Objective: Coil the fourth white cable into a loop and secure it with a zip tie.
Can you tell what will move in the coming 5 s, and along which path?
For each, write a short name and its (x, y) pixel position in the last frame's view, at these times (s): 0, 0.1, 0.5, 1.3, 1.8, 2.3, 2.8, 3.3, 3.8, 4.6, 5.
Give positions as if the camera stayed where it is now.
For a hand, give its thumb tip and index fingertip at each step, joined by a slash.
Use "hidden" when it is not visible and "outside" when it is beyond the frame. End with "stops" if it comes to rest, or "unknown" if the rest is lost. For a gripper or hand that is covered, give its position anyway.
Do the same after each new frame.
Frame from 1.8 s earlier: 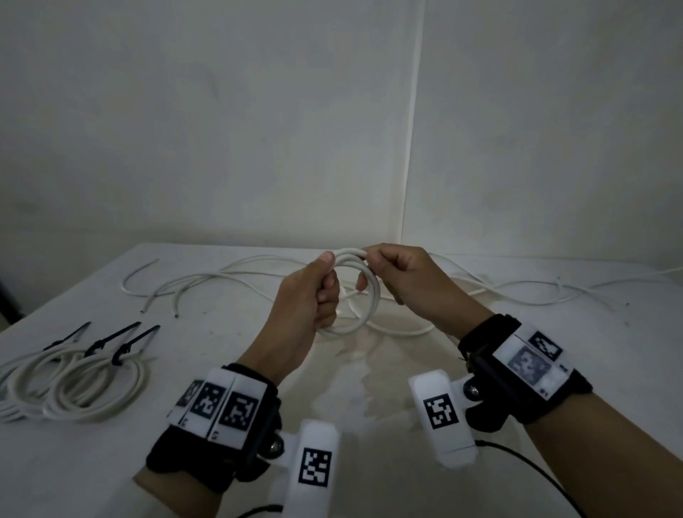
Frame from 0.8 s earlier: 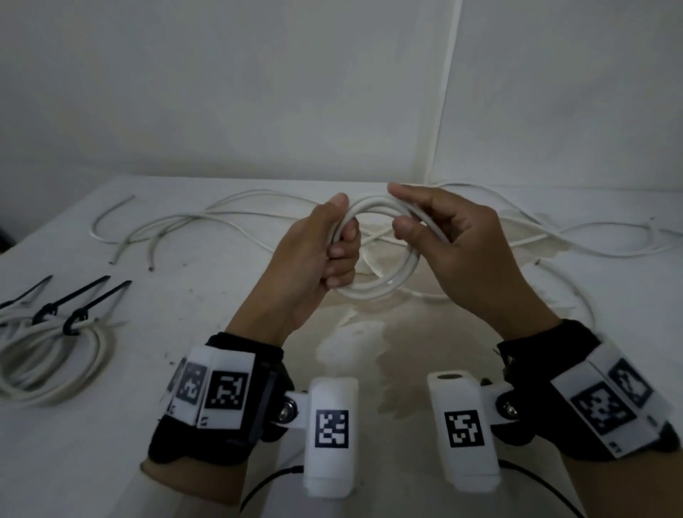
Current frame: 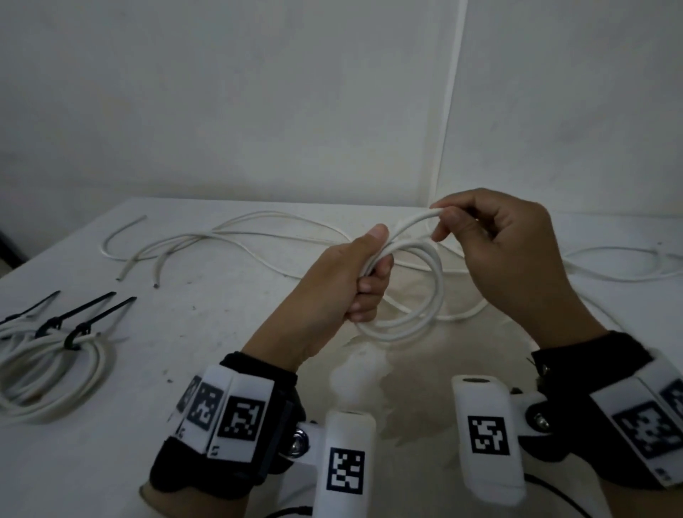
white cable: (437, 280) (439, 280) (398, 206) (402, 201) (303, 179) (315, 195) (388, 255) (421, 265) (417, 212) (400, 204) (372, 199)
left hand: (383, 224)/(382, 273) (385, 219)/(382, 272) (348, 193)/(346, 243) (359, 191)/(355, 245) (204, 159)/(225, 194) (242, 162)/(277, 202) (372, 212)/(382, 266) (383, 212)/(383, 275) (365, 197)/(350, 249) (356, 192)/(345, 244) (277, 165)/(283, 212)
right hand: (440, 207)/(428, 210) (449, 196)/(439, 201) (390, 244)/(384, 214) (403, 217)/(391, 203) (422, 232)/(404, 201) (359, 270)/(357, 273) (359, 257)/(378, 259) (435, 204)/(414, 188) (397, 256)/(384, 219) (397, 228)/(389, 182) (414, 219)/(401, 194)

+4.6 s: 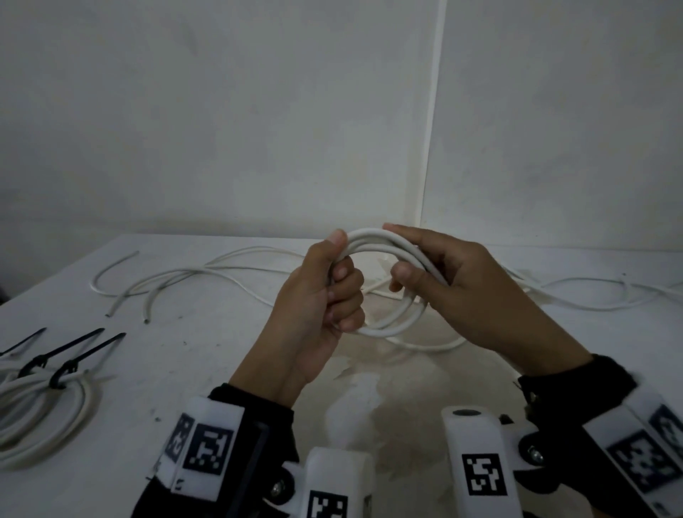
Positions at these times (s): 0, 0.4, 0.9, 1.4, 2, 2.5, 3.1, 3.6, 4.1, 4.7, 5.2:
white cable: (386, 241) (361, 236) (368, 229) (373, 217) (388, 210) (391, 251) (415, 270) (393, 241) (391, 234) (373, 237) (395, 233)
left hand: (346, 231)/(338, 277) (275, 206)/(280, 249) (275, 208)/(285, 254) (289, 210)/(305, 260) (321, 230)/(357, 260) (362, 229)/(357, 282) (349, 228)/(347, 274) (339, 223)/(340, 272) (332, 215)/(335, 267) (329, 218)/(330, 267) (332, 220)/(353, 261)
right hand: (385, 262)/(376, 222) (400, 253)/(387, 231) (399, 232)/(371, 276) (402, 238)/(353, 255) (412, 231)/(397, 274) (400, 249)/(404, 294) (415, 236)/(398, 240) (379, 259)/(372, 266) (388, 261)/(369, 263) (361, 264)/(353, 244) (385, 266)/(368, 232)

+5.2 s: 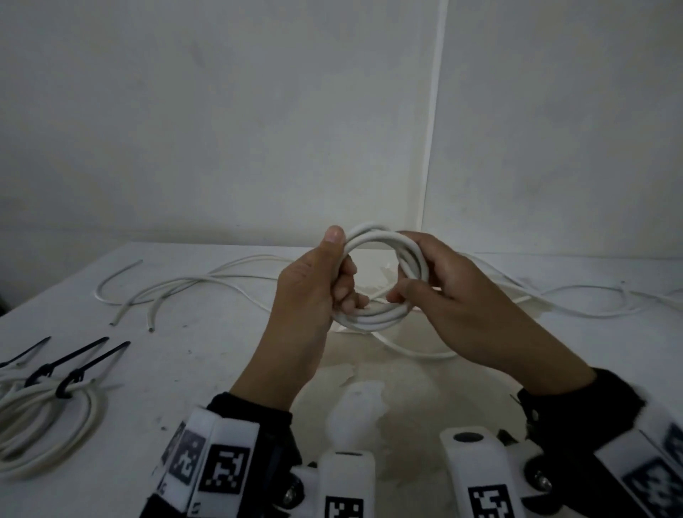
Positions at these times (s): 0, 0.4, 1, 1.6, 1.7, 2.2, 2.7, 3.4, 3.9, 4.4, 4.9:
white cable: (401, 244) (394, 269) (385, 242) (398, 251) (388, 244) (394, 254) (395, 242) (407, 258) (606, 377) outside (621, 395)
left hand: (340, 231)/(361, 271) (360, 257)/(399, 301) (334, 230)/(355, 276) (384, 256)/(382, 282) (373, 248)/(376, 275) (382, 268)/(375, 299) (351, 236)/(348, 278) (381, 252)/(359, 293) (502, 295)/(487, 361) (601, 344)/(597, 398) (532, 315)/(527, 368)
right hand: (391, 275)/(375, 242) (402, 279)/(384, 275) (401, 252)/(373, 241) (401, 254)/(383, 253) (412, 256)/(384, 232) (410, 260)/(390, 265) (415, 247)/(386, 246) (419, 262)/(392, 263) outside/(658, 369) outside outside

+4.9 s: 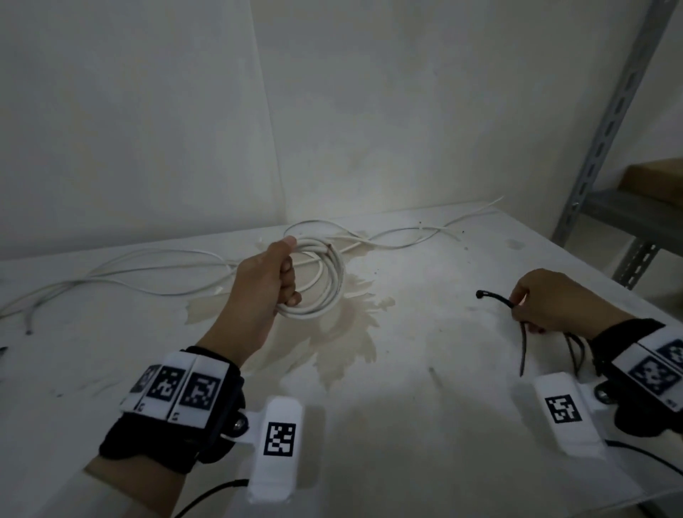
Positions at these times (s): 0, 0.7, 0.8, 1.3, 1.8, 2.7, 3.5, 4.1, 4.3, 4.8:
white cable: (333, 269) (229, 240) (233, 240) (233, 242) (218, 231) (215, 288) (231, 289) (246, 289) (245, 287) (255, 285)
black zip tie: (510, 304) (228, 267) (229, 261) (246, 273) (218, 248) (202, 240) (214, 241) (219, 252) (221, 252) (230, 240)
left hand: (291, 238)/(278, 264) (183, 235)/(178, 261) (193, 240)/(187, 266) (212, 246)/(228, 237) (195, 235)/(209, 224) (175, 224)/(206, 226) (207, 230)/(219, 234) (219, 242)/(228, 245) (218, 245)/(230, 244) (230, 245)/(238, 251)
right hand: (511, 313)/(511, 315) (230, 272)/(242, 246) (229, 263)/(246, 237) (226, 254)/(244, 240) (230, 255)/(204, 257) (206, 248)/(215, 262) (210, 239)/(216, 249) (217, 230)/(217, 237) (219, 233)/(212, 239) (222, 220)/(222, 221)

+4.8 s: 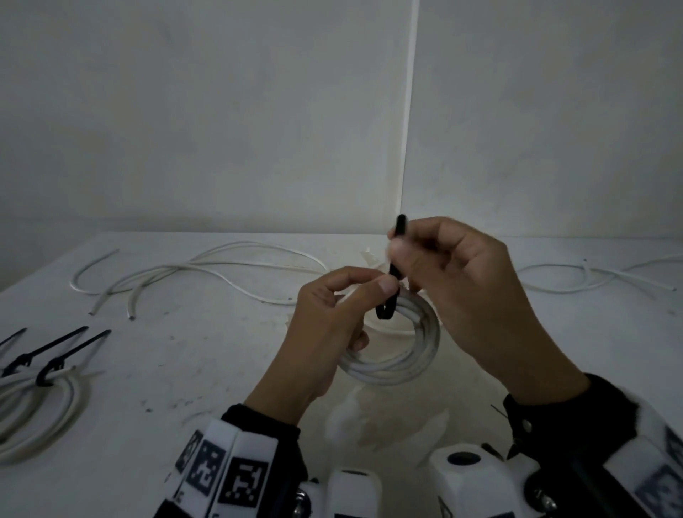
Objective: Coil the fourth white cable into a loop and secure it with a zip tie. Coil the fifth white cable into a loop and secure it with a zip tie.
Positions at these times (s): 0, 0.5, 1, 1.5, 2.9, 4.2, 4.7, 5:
white cable: (422, 350) (448, 362) (450, 366) (466, 366) (355, 375) (83, 425) (1, 419) (1, 419)
black zip tie: (393, 276) (421, 274) (424, 273) (430, 271) (351, 262) (90, 366) stops
left hand: (393, 282)/(397, 290) (431, 298)/(426, 305) (427, 290)/(418, 314) (439, 295)/(426, 328) (339, 271)/(339, 312) (29, 383)/(50, 390) (46, 373)/(43, 358) (83, 321)/(75, 305)
right hand: (389, 246)/(388, 245) (417, 232)/(428, 227) (412, 237)/(417, 244) (417, 234)/(424, 237) (368, 275)/(358, 300) (266, 325)/(295, 298) (291, 327)/(314, 302) (302, 325)/(322, 295)

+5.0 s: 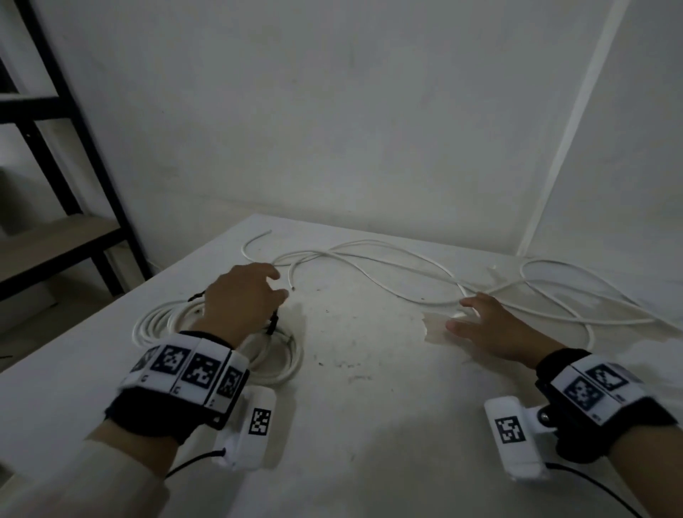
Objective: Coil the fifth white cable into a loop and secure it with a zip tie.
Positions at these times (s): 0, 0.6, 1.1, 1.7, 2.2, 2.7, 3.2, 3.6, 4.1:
white cable: (435, 303) (435, 303) (425, 297) (530, 220) (582, 203) (626, 187) (599, 260) (565, 274) (621, 254)
left hand: (290, 284)/(279, 271) (371, 282)/(364, 274) (403, 296)/(406, 279) (382, 257)/(376, 266) (383, 214)/(400, 232) (408, 179)/(435, 189) (484, 172)/(502, 169) (510, 224)/(528, 251) (577, 249)/(566, 273)
right hand: (444, 324)/(458, 301) (426, 284)/(430, 269) (427, 303)/(431, 300) (592, 224)/(581, 233) (648, 227)/(623, 216) (654, 244)/(641, 207) (623, 299)/(580, 278) (551, 262)/(535, 266) (579, 244)/(563, 250)

